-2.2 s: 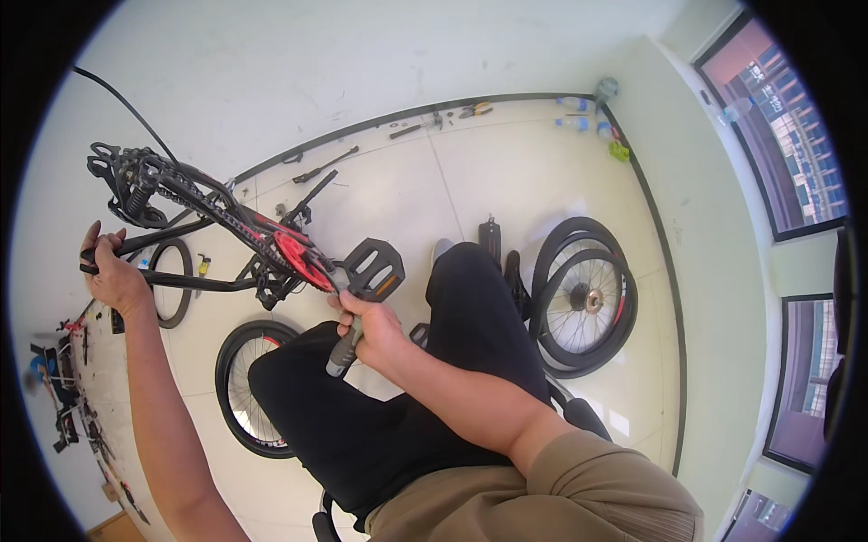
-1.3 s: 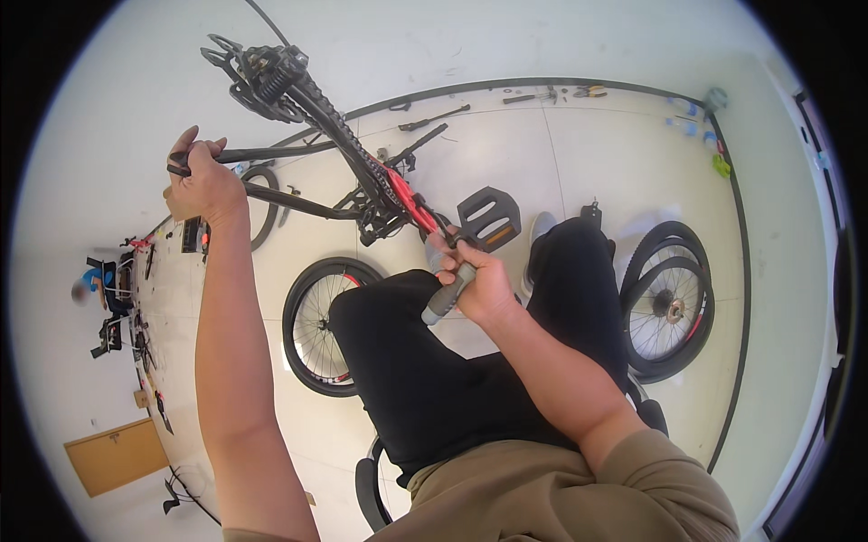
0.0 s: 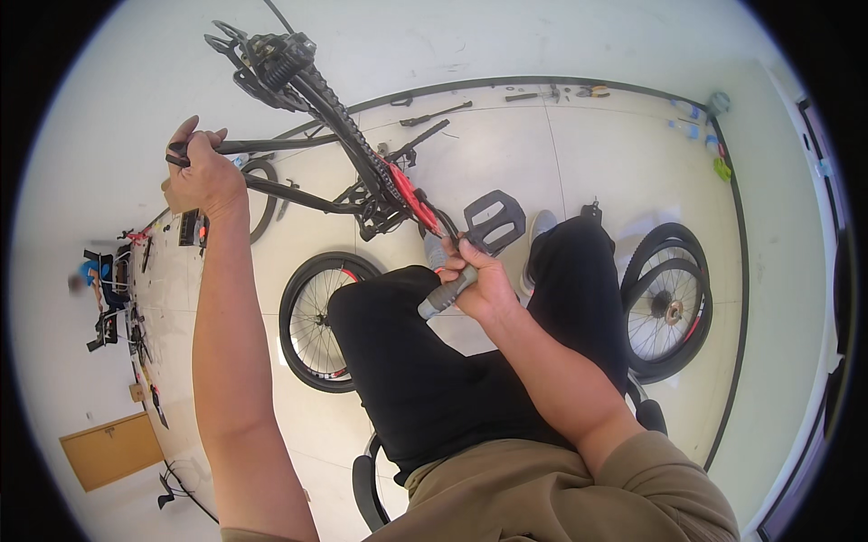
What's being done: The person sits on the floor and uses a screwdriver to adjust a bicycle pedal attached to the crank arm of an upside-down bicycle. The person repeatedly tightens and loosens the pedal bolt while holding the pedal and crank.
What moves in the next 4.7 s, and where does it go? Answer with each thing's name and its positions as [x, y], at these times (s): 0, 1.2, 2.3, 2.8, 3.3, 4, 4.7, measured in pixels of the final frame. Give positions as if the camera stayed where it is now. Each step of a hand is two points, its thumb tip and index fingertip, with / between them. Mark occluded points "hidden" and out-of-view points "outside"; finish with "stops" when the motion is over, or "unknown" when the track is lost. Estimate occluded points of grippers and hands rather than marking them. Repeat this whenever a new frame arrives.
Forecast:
black pedal with crank arm: [494, 222] [498, 224] [491, 212] [481, 200] stops
right hand: [463, 239]/[459, 236] [467, 239]/[462, 234] [456, 227]/[452, 229] [452, 224]/[441, 217] [455, 225]/[441, 212] [451, 224]/[446, 223] [454, 225]/[440, 211]

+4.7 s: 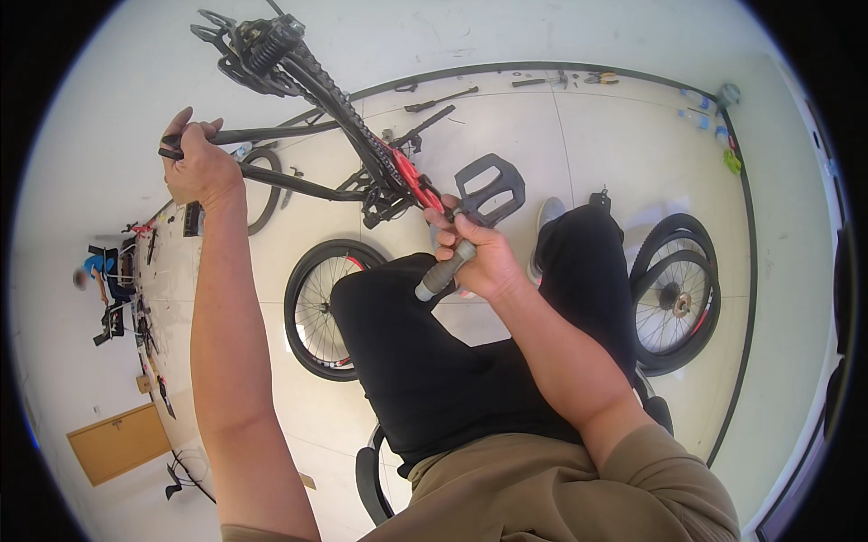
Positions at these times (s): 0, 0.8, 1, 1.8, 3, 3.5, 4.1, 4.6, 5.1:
black and red bicycle frame: [366, 154] [367, 152] [369, 158] [382, 144] [357, 167] [367, 159] [394, 142] stops
gray electric screwdriver: [446, 270] [446, 267] [453, 259] [517, 179] [542, 207] [534, 212] [528, 210] [525, 216] [528, 195]
black pedal with crank arm: [490, 188] [489, 189] [494, 186] [528, 102] hidden [471, 122] stops
left hand: [195, 128]/[190, 111] [197, 126]/[191, 110] [199, 121]/[194, 105] [257, 96]/[219, 96] [258, 83]/[272, 83] [240, 100]/[252, 98] [224, 107]/[240, 110] [250, 71]/[260, 79] [250, 75]/[269, 95]
right hand: [460, 213]/[446, 199] [454, 210]/[449, 203] [459, 207]/[455, 199] [520, 130]/[512, 130] [550, 169]/[543, 168] [552, 188]/[545, 170] [533, 177]/[530, 178] [528, 185]/[526, 186] [535, 175]/[533, 172]

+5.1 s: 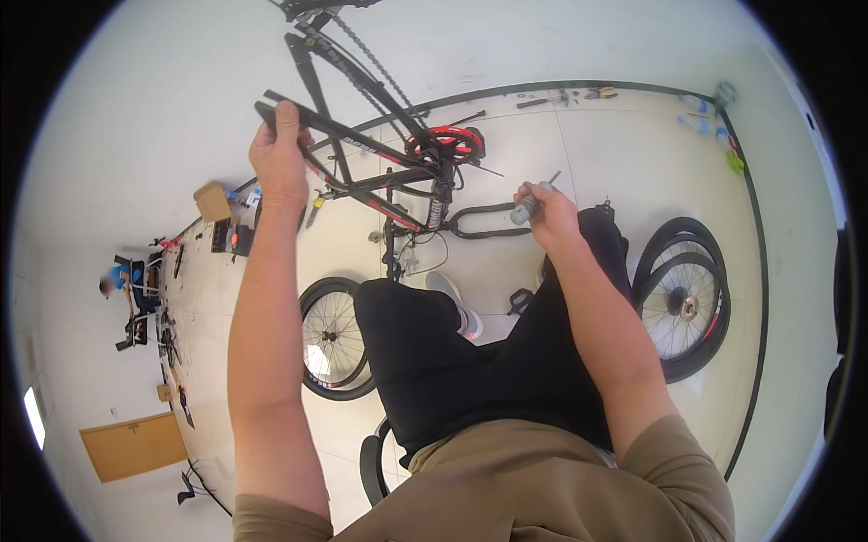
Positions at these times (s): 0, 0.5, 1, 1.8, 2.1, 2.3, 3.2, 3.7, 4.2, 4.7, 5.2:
black and red bicycle frame: [404, 163] [398, 159] [377, 153] [392, 144] [392, 144] [390, 145] [394, 142] [395, 145] stops
gray electric screwdriver: [529, 205] [533, 220] [484, 196] [448, 184] [467, 178] [494, 173] [474, 170] [488, 174] [477, 174] stops
black pedal with crank arm: [473, 142] [473, 142] [473, 142] [473, 142] [473, 142] [473, 142] [494, 133] [466, 139] [492, 133] stops
left hand: [285, 102]/[300, 119] [303, 95]/[315, 114] [309, 103]/[318, 118] [239, 149]/[273, 140] [238, 162]/[275, 149] [238, 170]/[276, 154] [246, 164]/[279, 151] stops
right hand: [534, 186]/[532, 184] [516, 194]/[521, 197] [462, 177]/[461, 167] [438, 199]/[438, 196] [457, 182]/[455, 179] [484, 170]/[485, 162] [470, 179]/[481, 150] [477, 170]/[473, 165] [472, 182]/[482, 152] [467, 182]/[478, 159] [469, 182]/[480, 161]

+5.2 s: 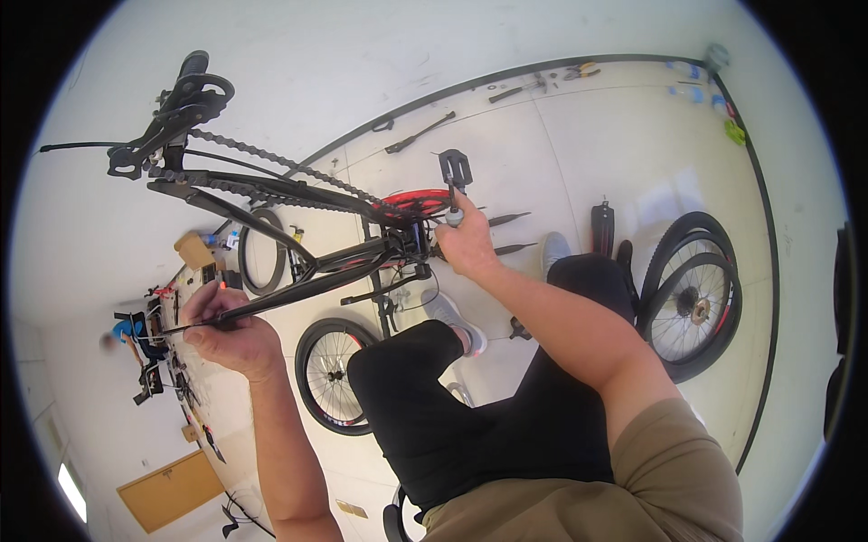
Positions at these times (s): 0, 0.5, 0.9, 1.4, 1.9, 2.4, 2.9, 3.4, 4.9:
black and red bicycle frame: [346, 237] [332, 253] [335, 253] [342, 259] [330, 281] [340, 301] [347, 282] [342, 286] [308, 291]
gray electric screwdriver: [454, 213] [460, 209] [468, 204] [496, 199] [517, 278] [521, 294] [519, 281] [517, 284] [493, 286]
black pedal with crank arm: [456, 168] [448, 171] [445, 183] [445, 183] [445, 183] [445, 183] [445, 183] [445, 183] [476, 269]
left hand: [182, 341]/[212, 282] [182, 337]/[213, 280] [179, 336]/[213, 279] [185, 315]/[216, 271] [211, 276]/[232, 258] [241, 262]/[209, 265] [216, 271]/[191, 265] [204, 283]/[174, 253] [183, 336]/[181, 318]
right hand: [441, 230]/[452, 195] [446, 224]/[449, 194] [456, 216]/[464, 188] [489, 179]/[498, 172] [506, 261]/[503, 257] [508, 285]/[509, 281] [506, 280]/[509, 276] [497, 278]/[501, 281] [483, 273]/[484, 275]

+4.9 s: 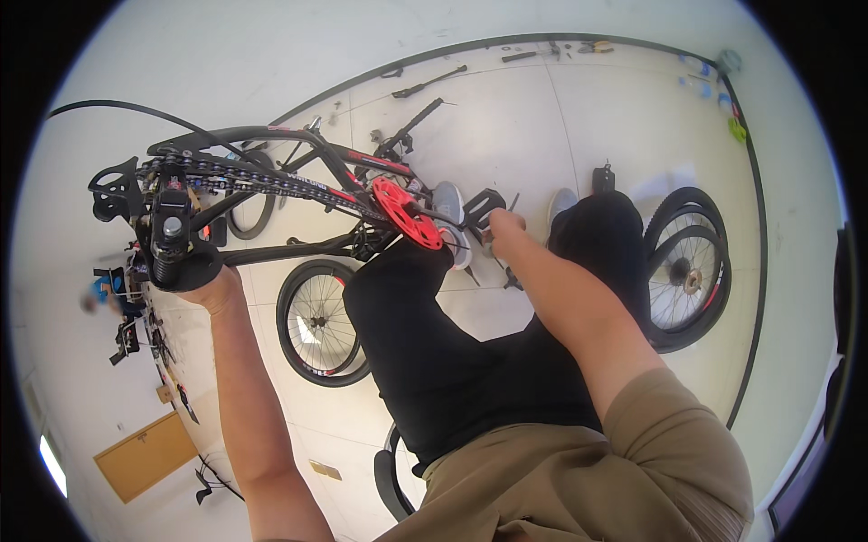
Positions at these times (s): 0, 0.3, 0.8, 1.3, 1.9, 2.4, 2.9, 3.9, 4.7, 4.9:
black and red bicycle frame: [319, 196] [321, 191] [318, 198] [315, 201] [315, 194] [322, 201] [337, 188] [334, 191] [342, 189] [342, 189]
gray electric screwdriver: [496, 230] [467, 245] [450, 236] [451, 214] [439, 193] [479, 243] [498, 242] [516, 236] stops
black pedal with crank arm: [483, 209] [478, 197] [475, 198] [454, 178] [433, 150] [478, 203] [499, 215] [484, 195] stops
left hand: [172, 237]/[173, 218] [178, 232]/[173, 211] [177, 238]/[157, 214] [178, 244]/[160, 219] [178, 240]/[173, 216] [177, 240]/[156, 216] [187, 216]/[169, 195] [463, 247]/[439, 231] [452, 245]/[442, 232] [454, 246]/[442, 231]
right hand: [487, 216]/[488, 219] [463, 215]/[469, 220] [450, 209]/[468, 218] [437, 198]/[445, 195] [422, 167]/[426, 171] [488, 226]/[498, 226] [494, 221]/[496, 219] [490, 222]/[487, 213] stops

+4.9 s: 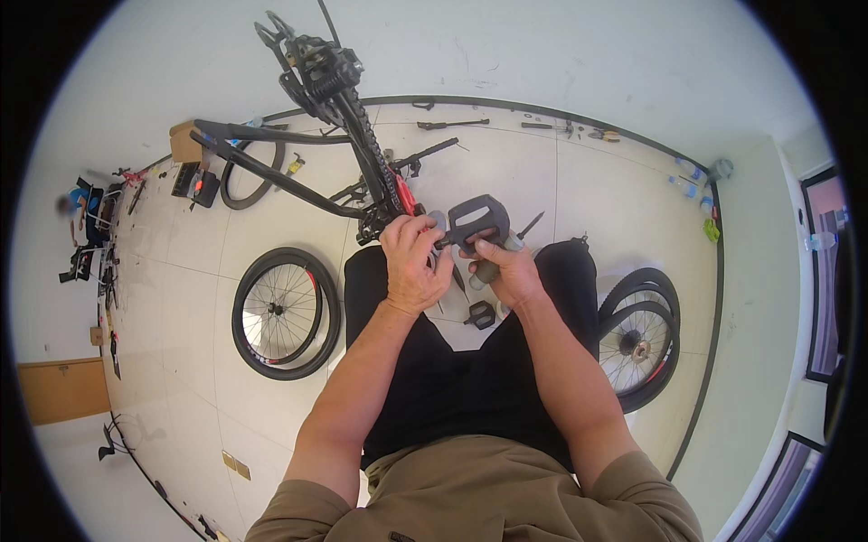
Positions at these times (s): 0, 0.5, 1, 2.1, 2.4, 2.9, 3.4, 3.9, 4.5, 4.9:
black and red bicycle frame: [369, 169] [370, 167] [369, 163] [358, 150] [359, 149] [362, 146] [365, 150] stops
black pedal with crank arm: [477, 221] [476, 218] [475, 214] [468, 210] [467, 209] stops
left hand: [446, 251]/[442, 233] [443, 245]/[443, 234] [443, 241]/[442, 230] [436, 240]/[432, 227] [436, 237]/[433, 221] [438, 235]/[433, 219] [438, 234]/[433, 219] [438, 235]/[434, 221] [439, 232]/[435, 217] [432, 234]/[434, 212]
right hand: [478, 242]/[479, 233] [477, 238]/[479, 227] [476, 236]/[477, 228] [471, 231]/[477, 224] [471, 229]/[478, 223] stops

